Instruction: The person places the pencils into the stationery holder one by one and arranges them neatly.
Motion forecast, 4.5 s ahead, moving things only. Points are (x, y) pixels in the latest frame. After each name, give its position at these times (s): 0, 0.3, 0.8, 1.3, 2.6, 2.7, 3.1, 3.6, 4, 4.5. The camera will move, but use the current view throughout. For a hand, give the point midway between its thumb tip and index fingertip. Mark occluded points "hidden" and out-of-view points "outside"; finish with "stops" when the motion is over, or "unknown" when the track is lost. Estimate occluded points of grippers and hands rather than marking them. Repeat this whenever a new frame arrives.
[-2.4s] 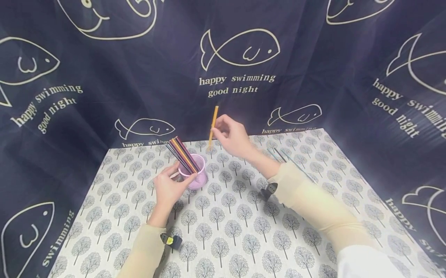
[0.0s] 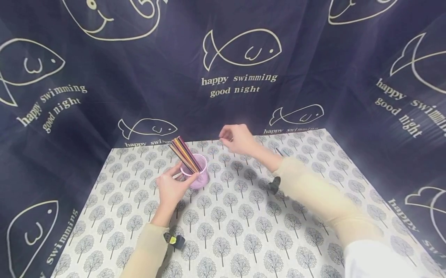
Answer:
gray-green pencil: hidden hidden hidden (276, 158) (239, 129) (232, 130) (202, 136) (192, 150) (190, 155) (187, 155)
right hand: (225, 138) (252, 134) (281, 150) (285, 161) (244, 130) (237, 131) (210, 137) (198, 152) (194, 155) (191, 157)

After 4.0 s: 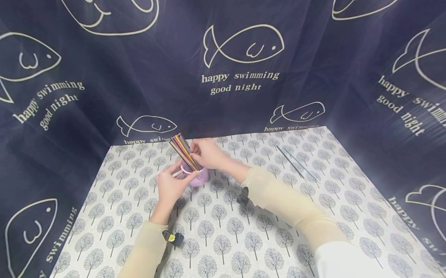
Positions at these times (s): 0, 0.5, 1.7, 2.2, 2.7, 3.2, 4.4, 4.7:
black pencil: (291, 162) (291, 162) (291, 162) (291, 162) (293, 159) (287, 149) (213, 132) (203, 145)
right hand: (195, 153) (192, 155) (264, 134) (286, 152) (293, 158) (288, 149) (213, 130) (203, 142)

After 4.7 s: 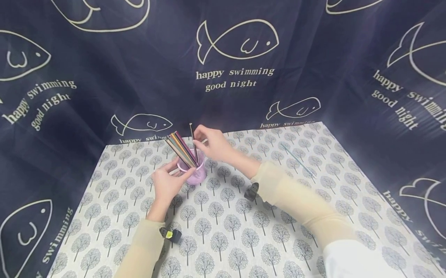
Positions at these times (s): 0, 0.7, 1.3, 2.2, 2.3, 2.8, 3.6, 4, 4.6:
black pencil: (194, 144) (189, 151) (189, 151) hidden hidden hidden hidden hidden hidden
teal blue pencil: (298, 161) (298, 161) (298, 161) hidden hidden hidden (292, 156) (284, 139) (249, 122)
right hand: (198, 140) (192, 149) (193, 148) (256, 121) (266, 123) (290, 138) (295, 152) (284, 136) (254, 115)

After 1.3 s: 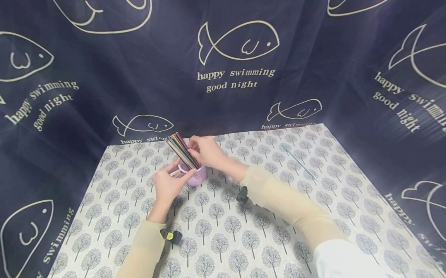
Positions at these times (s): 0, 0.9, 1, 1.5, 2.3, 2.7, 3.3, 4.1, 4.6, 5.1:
teal blue pencil: (299, 162) hidden hidden hidden (293, 157) (284, 140) (249, 123) (204, 133) (199, 148) (191, 149)
right hand: (193, 149) (257, 122) (266, 124) (290, 139) (296, 153) (285, 138) (255, 117) (213, 128) (204, 142) (194, 146)

